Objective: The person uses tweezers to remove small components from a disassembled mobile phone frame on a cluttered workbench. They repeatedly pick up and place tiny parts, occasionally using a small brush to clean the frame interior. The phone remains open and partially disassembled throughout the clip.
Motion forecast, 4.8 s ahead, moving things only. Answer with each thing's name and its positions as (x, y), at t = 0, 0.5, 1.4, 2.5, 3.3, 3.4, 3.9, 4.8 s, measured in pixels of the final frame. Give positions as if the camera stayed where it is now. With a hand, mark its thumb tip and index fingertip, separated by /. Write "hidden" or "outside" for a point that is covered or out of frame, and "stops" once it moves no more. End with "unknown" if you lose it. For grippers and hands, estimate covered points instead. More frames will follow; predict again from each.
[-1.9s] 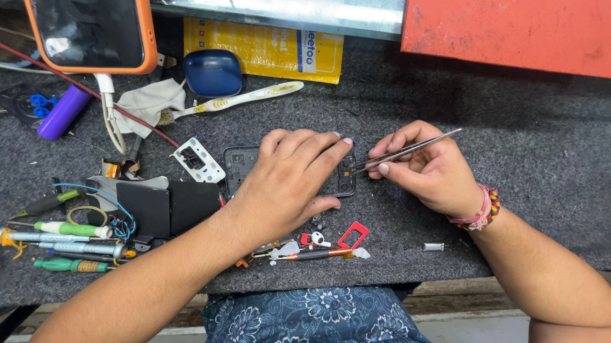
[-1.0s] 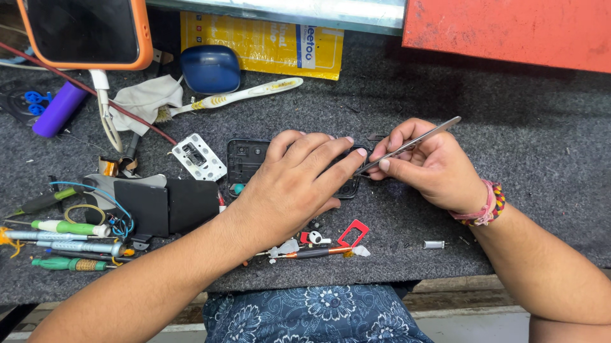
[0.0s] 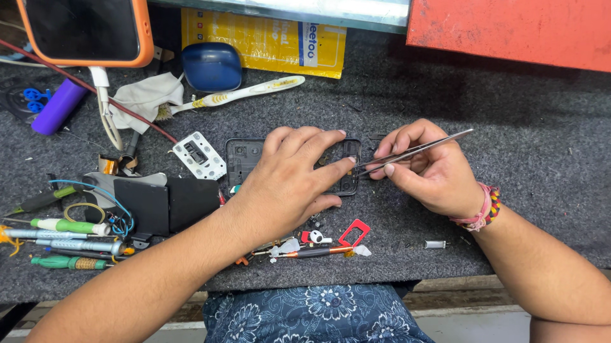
metal tweezers: (414, 152) (413, 153) (420, 147) (360, 160) (405, 141) (410, 136) (390, 187) (429, 181)
black phone frame: (293, 167) (293, 167) (298, 161) (318, 165) (352, 121) (366, 112) (366, 131) (374, 138)
left hand: (335, 208)/(351, 164) (336, 209)/(350, 162) (329, 211)/(358, 153) (295, 169)/(309, 137) (303, 157)/(309, 143) (311, 165)/(315, 147) (327, 208)/(336, 127) (332, 200)/(335, 155)
right hand: (390, 166)/(399, 150) (389, 168)/(395, 153) (403, 157)/(414, 134) (347, 206)/(357, 132) (374, 185)/(410, 130) (374, 177)/(420, 127) (374, 201)/(367, 182) (400, 189)/(412, 185)

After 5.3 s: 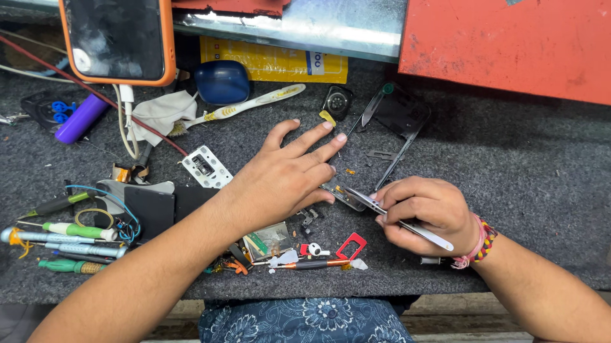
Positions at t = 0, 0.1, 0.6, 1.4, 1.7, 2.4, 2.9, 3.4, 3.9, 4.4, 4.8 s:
metal tweezers: (399, 220) (399, 220) (407, 228) (400, 229) (398, 230) (401, 227) (400, 228) (400, 228) (402, 227) (397, 232) (391, 228)
left hand: (332, 203)/(323, 178) (334, 202)/(322, 177) (343, 206)/(337, 187) (338, 201)/(341, 184) (338, 198)/(341, 182) (336, 195)/(339, 180) (338, 196)/(342, 181) (336, 193)/(341, 178) (336, 193)/(340, 179) (339, 195)/(340, 181) (337, 189)/(340, 176)
right hand: (382, 223)/(389, 219) (382, 223)/(389, 220) (391, 231)/(399, 228) (381, 230)/(398, 230) (377, 231)/(392, 231) (381, 226)/(397, 227) (378, 228)/(395, 228) (380, 228)/(395, 229) (383, 224)/(400, 227) (376, 229)/(392, 234) (371, 226)/(384, 230)

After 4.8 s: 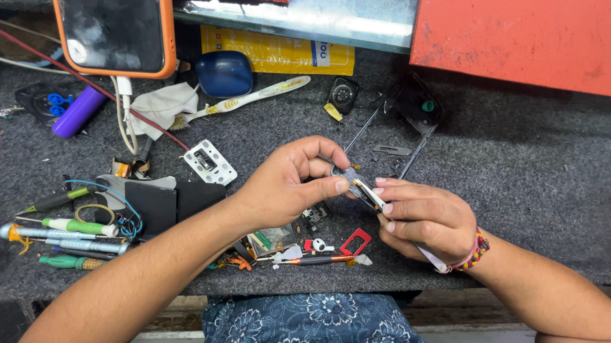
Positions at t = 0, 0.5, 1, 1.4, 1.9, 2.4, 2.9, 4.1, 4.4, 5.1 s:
metal tweezers: (399, 224) (424, 213) (401, 204) (401, 204) (406, 199) (416, 170) (460, 159) (441, 121) stops
black phone frame: (390, 142) (399, 142) (394, 142) (394, 147) (403, 147) (319, 164) (360, 158) (346, 144) (343, 144) (330, 147)
left hand: (343, 183)/(346, 170) (349, 196)/(350, 179) (353, 204)/(353, 186) (352, 207)/(353, 188) (343, 211)/(350, 165) (290, 218)/(303, 200) (348, 229)/(362, 202) (351, 215)/(356, 193) (349, 208)/(347, 193) (358, 206)/(346, 197)
right hand: (377, 221)/(391, 226) (405, 211)/(417, 209) (371, 204)/(371, 193) (369, 200)/(372, 195) (372, 204)/(376, 190) (394, 177)/(406, 159) (447, 137)/(450, 123) (565, 259)/(561, 239) (575, 267)/(568, 248) (508, 175)/(510, 162)

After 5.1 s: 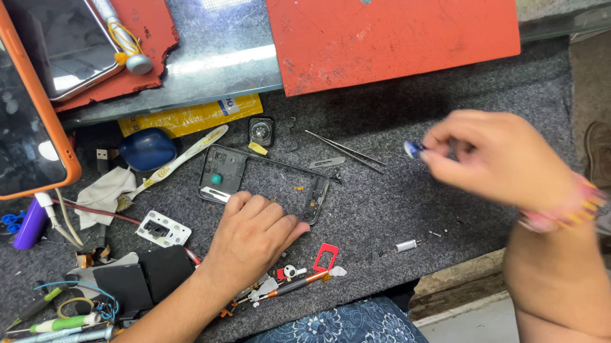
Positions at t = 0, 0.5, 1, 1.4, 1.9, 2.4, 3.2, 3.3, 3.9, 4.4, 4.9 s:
black phone frame: (264, 185) (266, 184) (257, 192) (258, 194) (257, 195) (255, 194) (254, 194) (254, 193) (251, 193) (252, 199) (242, 204)
blue earbud: (413, 149) (394, 137) stops
small scalpel blade: (327, 162) (327, 162) (335, 172) (343, 181) (319, 195) (316, 195) (308, 197) (306, 197) (303, 199) (314, 182) (328, 157)
left hand: (306, 231)/(291, 226) (301, 229)/(293, 174) (299, 231)/(289, 173) (300, 231)/(285, 172) (300, 231)/(285, 172) (299, 229)/(284, 179) (299, 231)/(286, 182) (298, 231)/(286, 181) (297, 230)/(284, 180) (301, 232)/(280, 179) (293, 225)/(267, 174)
right hand: (430, 164)/(429, 150) (337, 174)/(327, 157) (345, 175)/(333, 154) (351, 188)/(355, 182) (330, 200)/(323, 190) (326, 199)/(323, 190) (322, 202)/(313, 191) (324, 204)/(311, 193) (323, 202)/(309, 194) (332, 181)/(325, 173) (346, 155)/(344, 142)

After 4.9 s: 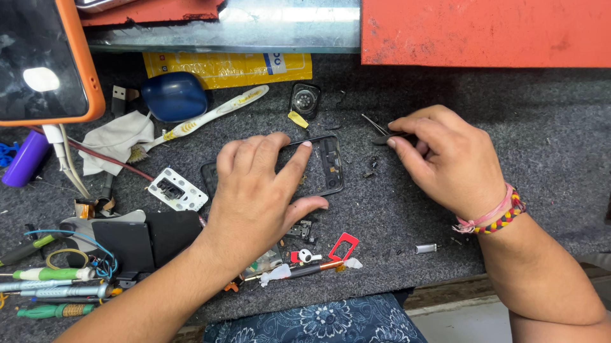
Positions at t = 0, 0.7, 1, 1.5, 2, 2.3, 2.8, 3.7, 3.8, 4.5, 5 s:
metal tweezers: (382, 130) (391, 139) (431, 171) (380, 196) (378, 196) (378, 189) (381, 190) (359, 213) (357, 206) (416, 169) (376, 191)
small scalpel blade: (381, 141) (379, 156) (379, 156) (379, 156) (379, 156) (379, 156) (379, 156) (379, 156) (379, 156) (374, 160) (336, 170)
right hand: (394, 143)/(394, 129) (394, 152)/(395, 135) (405, 168)/(422, 169) (359, 192)/(378, 194) (358, 193)/(377, 197) (355, 189)/(375, 190) (355, 184)/(373, 189) (338, 192)/(353, 203) (340, 186)/(353, 197) (387, 145)/(382, 145) (344, 180)/(342, 168)

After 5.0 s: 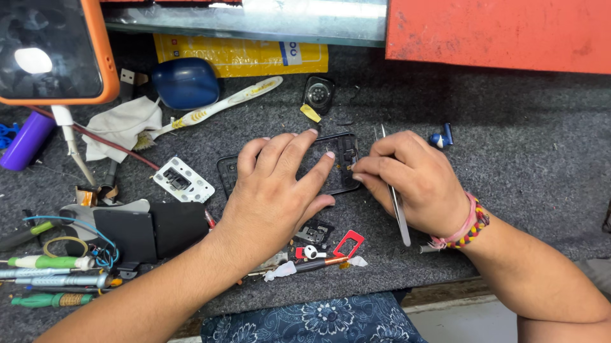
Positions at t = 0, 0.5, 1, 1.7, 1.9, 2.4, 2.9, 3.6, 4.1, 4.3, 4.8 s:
metal tweezers: (394, 191) (424, 192) (454, 177) (423, 129) (423, 129) (423, 129) (423, 129) (423, 129) (422, 138) (428, 139) (445, 129)
black phone frame: (289, 172) (291, 170) (296, 166) (293, 159) (292, 159) (290, 159) stops
small scalpel blade: (352, 169) (366, 168) (398, 152) stops
right hand: (359, 179)/(359, 167) (378, 174)/(387, 157) (419, 145)/(401, 144) (460, 116)/(465, 111) (467, 151)/(449, 130) (525, 203)/(521, 181) (543, 252)/(520, 235) (451, 135)/(423, 129) (410, 170)/(423, 144) (416, 161)/(431, 142) (429, 148)/(422, 133)

